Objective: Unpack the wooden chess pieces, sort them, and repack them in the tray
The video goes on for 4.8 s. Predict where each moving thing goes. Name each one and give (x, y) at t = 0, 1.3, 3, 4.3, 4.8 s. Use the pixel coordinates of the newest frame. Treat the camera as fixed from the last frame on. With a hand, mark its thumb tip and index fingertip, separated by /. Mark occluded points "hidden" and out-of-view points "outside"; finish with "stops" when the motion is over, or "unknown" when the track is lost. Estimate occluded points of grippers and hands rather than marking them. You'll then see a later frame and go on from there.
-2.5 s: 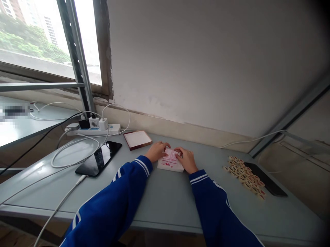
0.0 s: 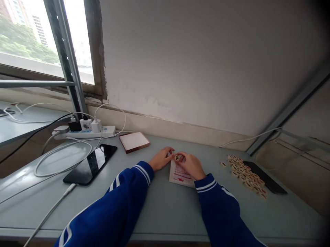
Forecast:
round wooden chess piece: (223, 164) (218, 164) (176, 158) stops
left hand: (175, 154)/(175, 152) (173, 162)/(175, 158) (172, 155)/(170, 144) (170, 157)/(172, 158) (169, 157)/(171, 158)
right hand: (177, 159)/(177, 156) (215, 159)/(215, 160) unknown

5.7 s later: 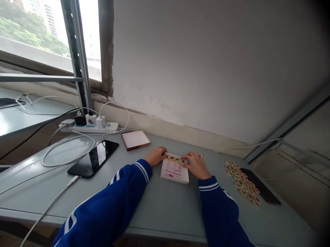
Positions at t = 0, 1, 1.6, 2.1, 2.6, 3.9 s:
round wooden chess piece: hidden hidden hidden hidden (218, 169) (166, 158)
left hand: (165, 154)/(167, 155) (166, 153)/(168, 155) (169, 160)/(167, 154) (170, 157)/(168, 154) (169, 153)/(167, 154) (168, 157)/(168, 153)
right hand: (183, 163)/(183, 160) (177, 161)/(179, 161) (173, 161)/(176, 161) (225, 167)/(223, 166) (217, 165)/(218, 168) (223, 171)/(218, 169)

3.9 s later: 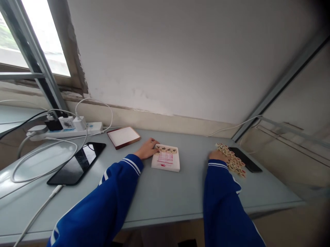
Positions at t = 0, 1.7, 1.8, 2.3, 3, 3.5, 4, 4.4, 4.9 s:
round wooden chess piece: (210, 155) (163, 152) stops
round wooden chess piece: hidden hidden (212, 149) (174, 150) (168, 153) stops
round wooden chess piece: hidden hidden hidden hidden hidden hidden hidden (187, 149) (175, 155)
right hand: (213, 153)/(209, 152) (213, 150)/(211, 148) (214, 152)/(211, 150) (175, 153)/(173, 146) (170, 156)/(173, 157) (204, 145)/(203, 143) unknown

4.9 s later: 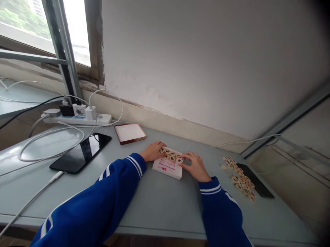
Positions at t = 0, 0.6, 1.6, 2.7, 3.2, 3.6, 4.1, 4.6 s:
round wooden chess piece: hidden hidden hidden hidden hidden (217, 161) (163, 161) (160, 161)
left hand: (167, 154)/(166, 148) (167, 154)/(167, 149) (162, 147)/(160, 148) stops
right hand: (179, 163)/(178, 158) (176, 162)/(177, 162) (200, 152)/(200, 149) unknown

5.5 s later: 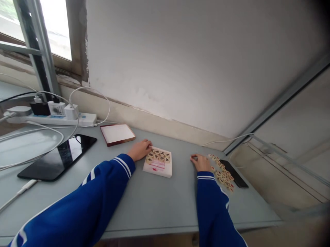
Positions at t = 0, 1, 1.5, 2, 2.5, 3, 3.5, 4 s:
round wooden chess piece: (192, 158) (156, 162) stops
round wooden chess piece: hidden hidden hidden hidden (202, 161) (161, 163) stops
right hand: (193, 157)/(194, 157) (158, 165)/(157, 163) (207, 154)/(209, 152) (211, 161)/(211, 158) (203, 161)/(201, 160) (162, 165)/(161, 159) (162, 166)/(161, 159) (214, 164)/(215, 164)

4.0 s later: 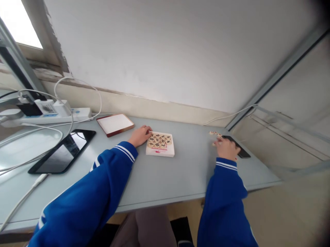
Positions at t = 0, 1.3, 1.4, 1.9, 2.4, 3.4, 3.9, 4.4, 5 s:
round wooden chess piece: hidden hidden hidden hidden hidden (177, 147) (152, 149) stops
right hand: (215, 141)/(216, 140) (171, 149)/(173, 145) (170, 148)/(171, 145) (175, 145)/(177, 143) (220, 160)/(224, 154) (178, 148)/(177, 145) (150, 151)/(150, 147) (152, 150)/(153, 150) (221, 153)/(223, 149)

